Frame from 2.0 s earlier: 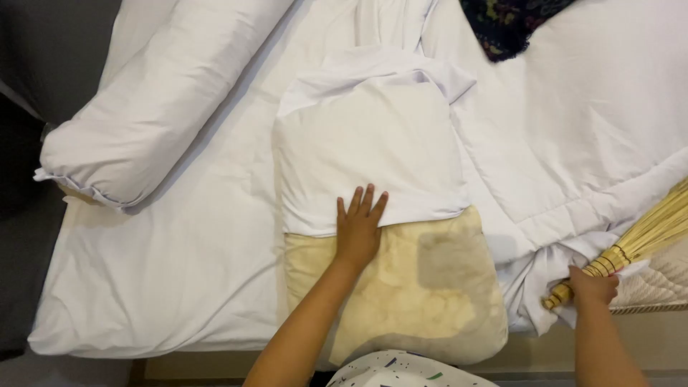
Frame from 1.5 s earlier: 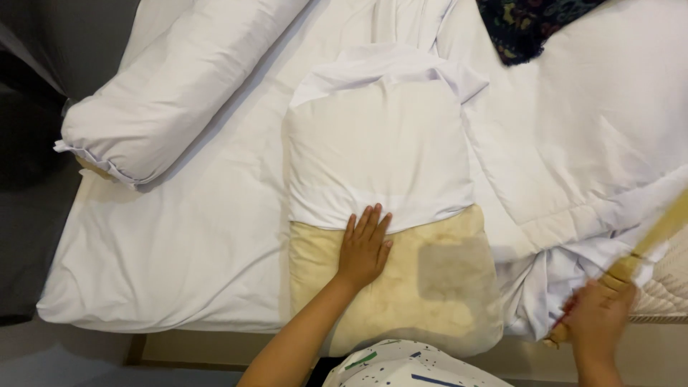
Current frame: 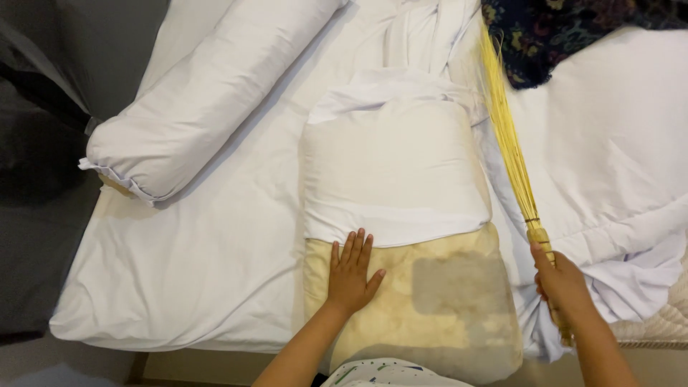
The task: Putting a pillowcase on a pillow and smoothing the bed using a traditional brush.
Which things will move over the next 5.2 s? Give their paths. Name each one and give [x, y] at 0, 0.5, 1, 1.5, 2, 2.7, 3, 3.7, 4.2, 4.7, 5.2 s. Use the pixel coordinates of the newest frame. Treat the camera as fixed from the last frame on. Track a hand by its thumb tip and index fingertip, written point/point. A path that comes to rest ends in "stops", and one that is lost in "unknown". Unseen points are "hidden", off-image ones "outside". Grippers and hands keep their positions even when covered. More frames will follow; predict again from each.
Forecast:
yellow straw hand broom: [520, 183] [533, 204] [511, 200] [536, 166] [574, 140] stops
yellowed pillow: [404, 256] [404, 256] [404, 256] [404, 256] [404, 256] [401, 255] [401, 265] [397, 270] [379, 224] [391, 282] [392, 269]
white pillowcase: [393, 163] [393, 163] [393, 163] [393, 163] [393, 163] [390, 167] [390, 173] [381, 169] [361, 148] [370, 177] [375, 180]
left hand: [384, 270]/[369, 235] [384, 266]/[368, 232] [382, 266]/[367, 232] [381, 266]/[369, 235] [347, 248]/[337, 219] [303, 252]/[301, 247] [305, 276]/[301, 272] [304, 265]/[304, 253] [311, 217]/[308, 199] [335, 281]/[345, 255] [301, 258]/[301, 253]
right hand: [535, 244]/[536, 271] [552, 268]/[568, 298] [523, 261]/[530, 285] [551, 233]/[564, 251] [502, 220]/[525, 185] [490, 234]/[493, 224] [500, 264]/[501, 247] [501, 251]/[495, 225] [438, 200]/[433, 176] [459, 269]/[441, 245] [479, 249]/[481, 242]

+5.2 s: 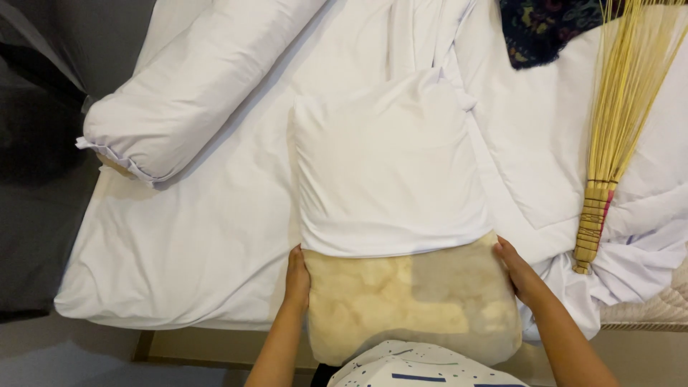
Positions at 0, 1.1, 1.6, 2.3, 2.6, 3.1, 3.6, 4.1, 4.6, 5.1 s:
yellowed pillow: [400, 264] [392, 210] [387, 214] [402, 287] [396, 288] [397, 270] [475, 206] [475, 206] [393, 263] [407, 264]
white pillowcase: [389, 170] [369, 124] [361, 130] [366, 169] [371, 174] [377, 164] [385, 161] [377, 173] [367, 159] [379, 165]
left hand: [303, 249]/[303, 243] [313, 205]/[301, 201] [313, 209]/[315, 213] [342, 301]/[325, 297] [335, 297]/[320, 295] [341, 194]/[322, 174] [367, 94]/[365, 67] [305, 131]/[287, 124] [288, 191]/[288, 203] [295, 207]/[297, 217]
right hand: [491, 246]/[492, 238] [377, 250]/[373, 215] [435, 169]/[436, 165] [462, 250]/[463, 249] [452, 265]/[459, 261] [420, 186]/[432, 156] [408, 177]/[414, 149] [410, 179]/[416, 155] [443, 147]/[450, 138] [457, 148]/[459, 156]

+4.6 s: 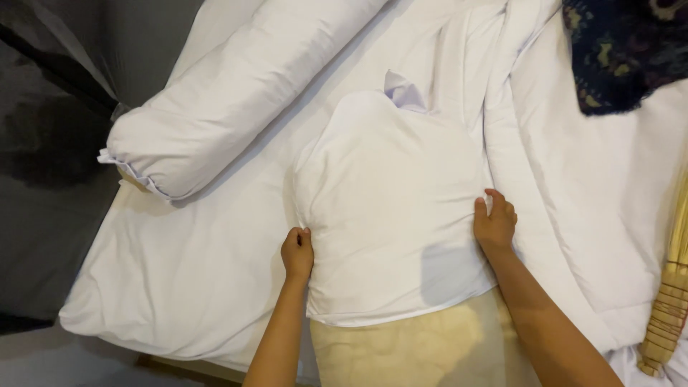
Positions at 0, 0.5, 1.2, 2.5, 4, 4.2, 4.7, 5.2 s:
yellowed pillow: [409, 331] [423, 332] [437, 377] [449, 344] [442, 330] [441, 330] [439, 341] [442, 332]
white pillowcase: [392, 210] [405, 217] [431, 243] [446, 221] [432, 210] [434, 211] [425, 219] [434, 214]
left hand: [306, 228]/[305, 240] [311, 248]/[312, 258] [326, 271]/[329, 282] [396, 227]/[395, 228] [333, 229]/[340, 238] [332, 236]/[341, 243] [332, 272]/[344, 274] [335, 237]/[330, 233]
right hand: [478, 200]/[489, 190] [495, 200]/[496, 208] [544, 294]/[541, 304] [505, 242]/[508, 238] [543, 229]/[536, 230] [543, 225]/[522, 238] [540, 226]/[518, 239] [537, 241]/[540, 238]

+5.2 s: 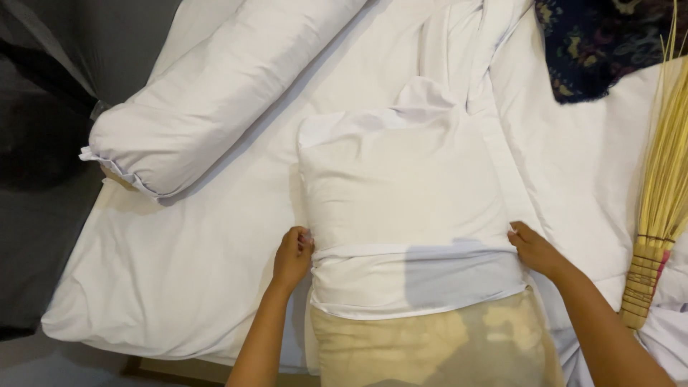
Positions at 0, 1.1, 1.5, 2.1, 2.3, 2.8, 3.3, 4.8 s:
yellowed pillow: [421, 326] [420, 312] [420, 308] [414, 307] [412, 315] [405, 308] [404, 320] [423, 317]
white pillowcase: [409, 210] [404, 203] [412, 203] [403, 200] [401, 206] [394, 203] [396, 210] [410, 209]
left hand: [311, 239]/[306, 234] [331, 221]/[325, 218] [344, 200]/[344, 198] [353, 197]/[348, 207] [359, 222]/[349, 235] [346, 231]/[339, 223] [310, 227]/[318, 230] [318, 295]/[321, 282]
right hand: [509, 229]/[512, 227] [477, 173]/[477, 173] [495, 200]/[494, 203] [461, 201]/[460, 189] [459, 197]/[459, 196] [453, 230]/[452, 215] [461, 304]/[467, 261] [532, 310]/[533, 296]

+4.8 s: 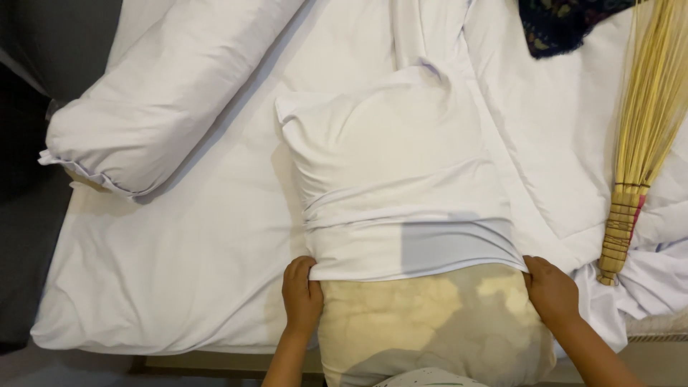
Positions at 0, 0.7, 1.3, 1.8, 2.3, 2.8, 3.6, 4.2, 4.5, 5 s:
yellowed pillow: [419, 288] [410, 290] [420, 350] [410, 341] [415, 348] [417, 345] [415, 328] [417, 323] [426, 329] [423, 313]
white pillowcase: [400, 181] [383, 188] [394, 215] [387, 211] [396, 214] [391, 209] [390, 203] [401, 200] [393, 203] [393, 192]
left hand: [311, 276]/[313, 262] [338, 289]/[340, 284] [369, 364]/[361, 342] [353, 246]/[347, 231] [366, 234]/[362, 221] [373, 252]/[374, 253] [307, 218]/[308, 219] [328, 206]/[324, 212] [326, 254]/[323, 263] [324, 232]/[321, 243]
right hand: [525, 272]/[525, 258] [478, 258]/[468, 238] [487, 322]/[483, 308] [418, 229]/[418, 211] [427, 234]/[431, 237] [429, 233]/[431, 234] [476, 172]/[474, 171] [491, 202]/[486, 206] [483, 195]/[479, 199] [472, 180]/[476, 187]

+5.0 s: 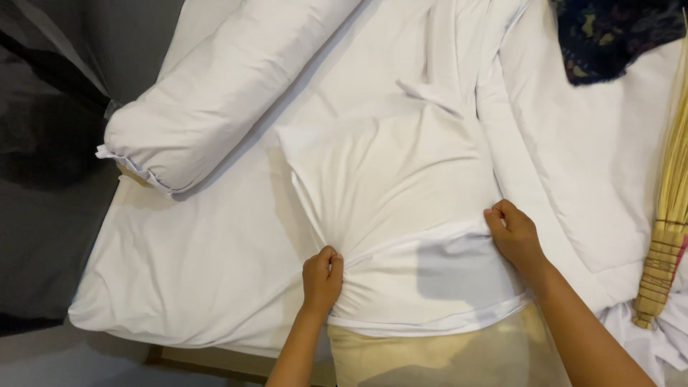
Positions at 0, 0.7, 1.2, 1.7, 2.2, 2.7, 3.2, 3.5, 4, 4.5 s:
yellowed pillow: [432, 346] [431, 351] [433, 357] [434, 355] [423, 362] [427, 357] [596, 336] [592, 348] [438, 257] [435, 275]
white pillowcase: [409, 220] [406, 226] [415, 233] [422, 229] [403, 236] [404, 234] [509, 166] [502, 152] [364, 173] [357, 186]
left hand: [338, 254]/[335, 265] [301, 205]/[302, 216] [317, 216]/[320, 220] [325, 199]/[332, 203] [312, 262]/[323, 260] [326, 274]/[313, 268] [430, 302]/[407, 256] [409, 256]/[397, 228] [374, 262]/[350, 234] [377, 285]/[379, 290]
right hand: [489, 213]/[493, 221] [485, 174]/[485, 179] [510, 231]/[506, 227] [520, 240]/[526, 225] [487, 254]/[499, 228] [503, 249]/[498, 261] [587, 217]/[612, 175] [587, 235]/[659, 223] [415, 251]/[419, 221] [458, 228]/[445, 220]

